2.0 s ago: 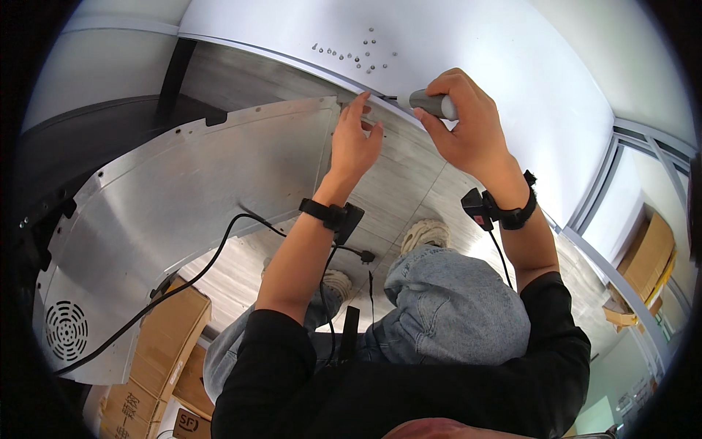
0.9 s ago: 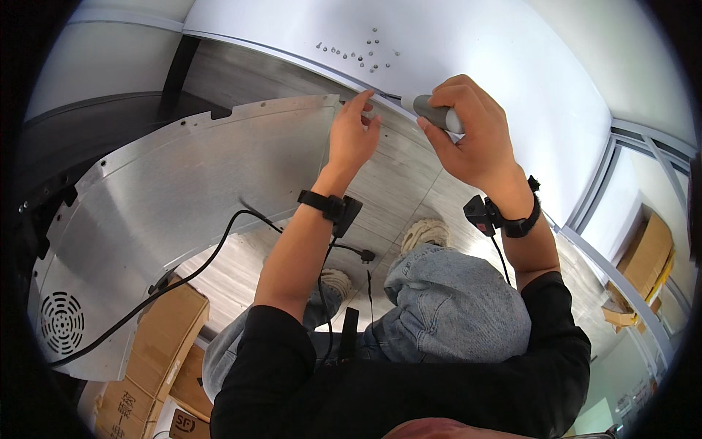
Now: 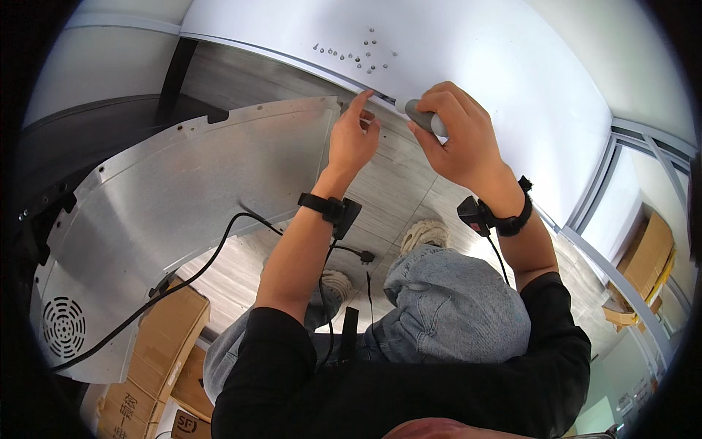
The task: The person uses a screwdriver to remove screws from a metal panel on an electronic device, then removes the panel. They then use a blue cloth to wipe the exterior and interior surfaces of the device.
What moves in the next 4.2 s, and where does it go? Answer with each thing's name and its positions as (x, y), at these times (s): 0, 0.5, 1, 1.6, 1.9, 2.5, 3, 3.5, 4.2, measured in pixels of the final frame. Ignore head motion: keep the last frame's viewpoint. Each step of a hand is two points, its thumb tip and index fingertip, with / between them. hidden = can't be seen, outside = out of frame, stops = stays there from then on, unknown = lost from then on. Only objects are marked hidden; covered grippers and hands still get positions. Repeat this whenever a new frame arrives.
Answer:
gray-handled screwdriver: (416, 110) (431, 111) (501, 92) (477, 66) (461, 62) (480, 65) (498, 83) (493, 85) hidden
bunch of small silver screws: (360, 55) (360, 55) (360, 55) (360, 55) (360, 55) hidden hidden (441, 70) hidden
left hand: (377, 121)/(370, 93) (376, 107)/(373, 85) (382, 63)/(386, 51) (369, 41)/(367, 29) (355, 45)/(327, 24) (415, 60)/(411, 40) (457, 75)/(461, 56) (451, 95)/(438, 42) (295, 156)/(291, 170)
right hand: (416, 124)/(423, 109) (432, 128)/(445, 111) (504, 107)/(527, 95) (488, 95)/(501, 94) (467, 93)/(477, 90) (482, 95)/(493, 96) (494, 112)/(503, 109) (486, 115)/(499, 102) (318, 59)/(319, 39)

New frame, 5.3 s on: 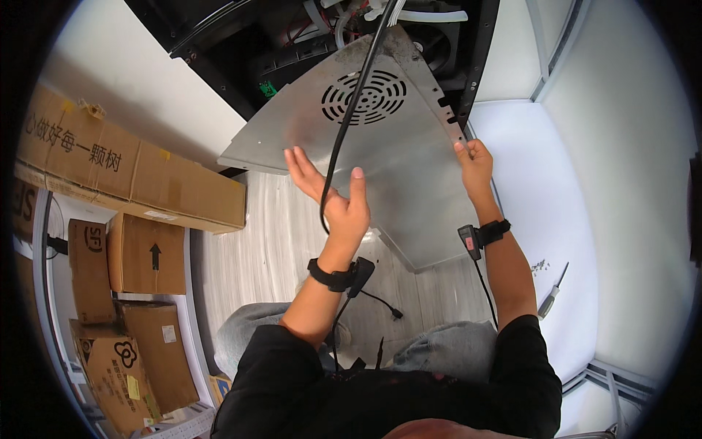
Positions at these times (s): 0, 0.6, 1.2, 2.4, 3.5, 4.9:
vented metal panel: (384, 154) (413, 148) (477, 124) (575, 201) (574, 195) (554, 189)
black power cord: (333, 159) (248, 122) (263, 101) (313, 201) stops
left hand: (357, 171)/(297, 149) (242, 132)/(262, 136) (270, 112)/(279, 121) (469, 279)/(467, 283) (497, 209)/(503, 198) (480, 166)/(482, 165)
right hand: (455, 143)/(462, 156) (489, 153)/(492, 167) (545, 169)/(544, 179) (627, 242)/(621, 231) (609, 235)/(607, 236) (587, 238)/(598, 234)

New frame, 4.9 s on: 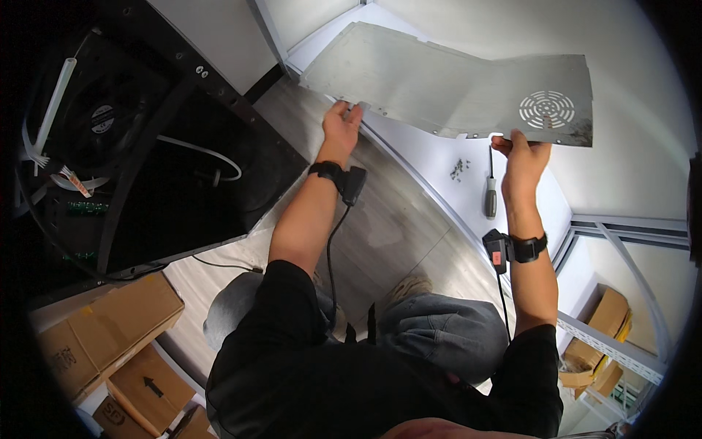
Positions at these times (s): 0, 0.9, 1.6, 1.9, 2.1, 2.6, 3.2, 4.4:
vented metal panel: (444, 88) (436, 91) (440, 93) (442, 96) (437, 95) stops
left hand: (344, 103)/(347, 99) (379, 93)/(374, 97) (404, 136)/(393, 113) (407, 146)/(401, 123) (404, 150)/(405, 128) (407, 158)/(408, 142) (380, 174)/(376, 170) unknown
right hand: (515, 131)/(527, 118) (471, 133)/(475, 128) (462, 140)/(458, 143) (455, 145)/(451, 147) (444, 158)/(444, 159) (451, 172)/(456, 168) (415, 183)/(405, 160) unknown

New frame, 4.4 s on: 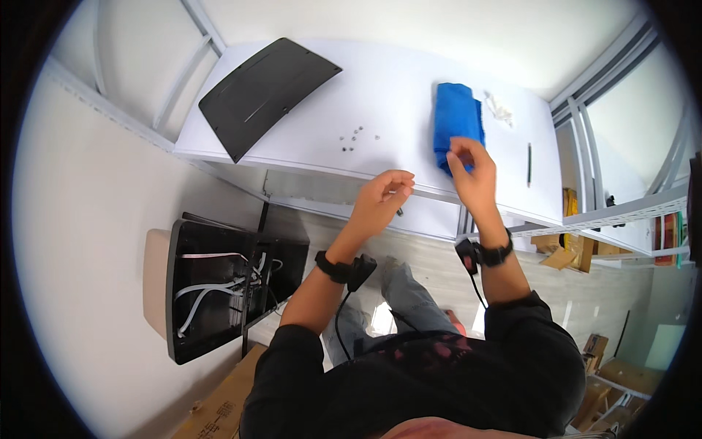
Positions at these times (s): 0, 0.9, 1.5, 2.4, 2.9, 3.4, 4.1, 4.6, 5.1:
blue cloth: (457, 121) (315, 189) (170, 294) (162, 314) (191, 214) (163, 343) (177, 204) (166, 227) (153, 307)
left hand: (407, 190)/(410, 176) (316, 249)/(276, 199) (177, 349)/(158, 342) (189, 342)/(162, 326) (189, 344)/(173, 330) (186, 344)/(155, 325) (190, 351)/(175, 334) (190, 344)/(152, 298) (186, 342)/(153, 290)
right hand: (447, 156)/(453, 140) (347, 221)/(329, 155) (191, 291)/(150, 279) (188, 314)/(163, 322) (207, 215)/(175, 209) (190, 353)/(173, 358) (194, 196)/(162, 198) (186, 230)/(158, 232) (174, 324)/(157, 323)

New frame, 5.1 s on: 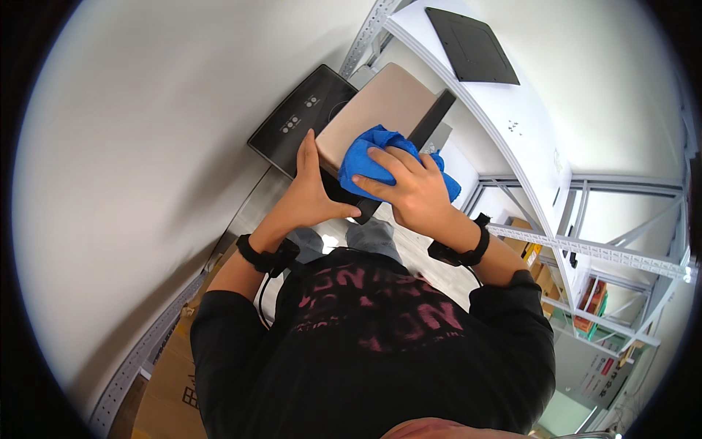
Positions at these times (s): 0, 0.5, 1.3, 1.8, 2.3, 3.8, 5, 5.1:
blue cloth: (378, 159) (418, 85) (408, 73) (372, 156) (435, 84) (432, 106) (411, 139) (412, 143)
left hand: (358, 214)/(305, 132) (361, 207)/(307, 130) (360, 204)/(309, 128) (357, 206)/(307, 129) (353, 202)/(305, 127) (329, 202)/(324, 198) (329, 202)/(321, 199) (337, 203)/(323, 191)
right hand: (394, 188)/(361, 180) (434, 99)/(412, 74) (422, 84)/(399, 59) (391, 185)/(364, 178) (443, 101)/(428, 83) (432, 128)/(421, 115) (414, 167)/(397, 160) (417, 167)/(404, 164)

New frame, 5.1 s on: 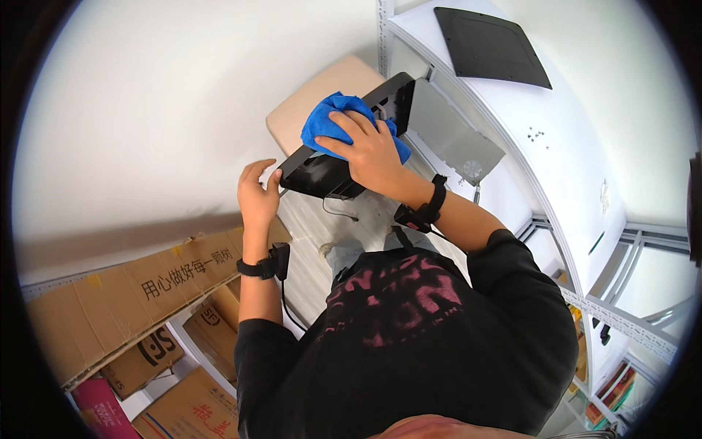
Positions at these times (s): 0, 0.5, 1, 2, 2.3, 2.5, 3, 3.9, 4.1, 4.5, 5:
blue cloth: (340, 124) (396, 71) (416, 101) (412, 144) (417, 101) (404, 76) (369, 101) (339, 200) (354, 199) (353, 205) (345, 217)
left hand: (280, 172)/(272, 161) (374, 110)/(363, 79) (377, 104)/(375, 80) (364, 120)/(376, 80) (364, 121)/(366, 76) (362, 114)/(355, 65) (265, 150)/(270, 144) (304, 170)/(294, 146) (299, 172)/(304, 154) (291, 175)/(302, 155) (288, 179)/(299, 157)
right hand: (352, 150)/(322, 141) (408, 92)/(388, 72) (421, 98)/(415, 67) (412, 139)/(408, 115) (421, 98)/(417, 66) (412, 93)/(390, 72) (379, 126)/(350, 106) (309, 218)/(300, 210) (321, 216)/(314, 207) (328, 216)/(322, 208) (354, 229)/(336, 214)

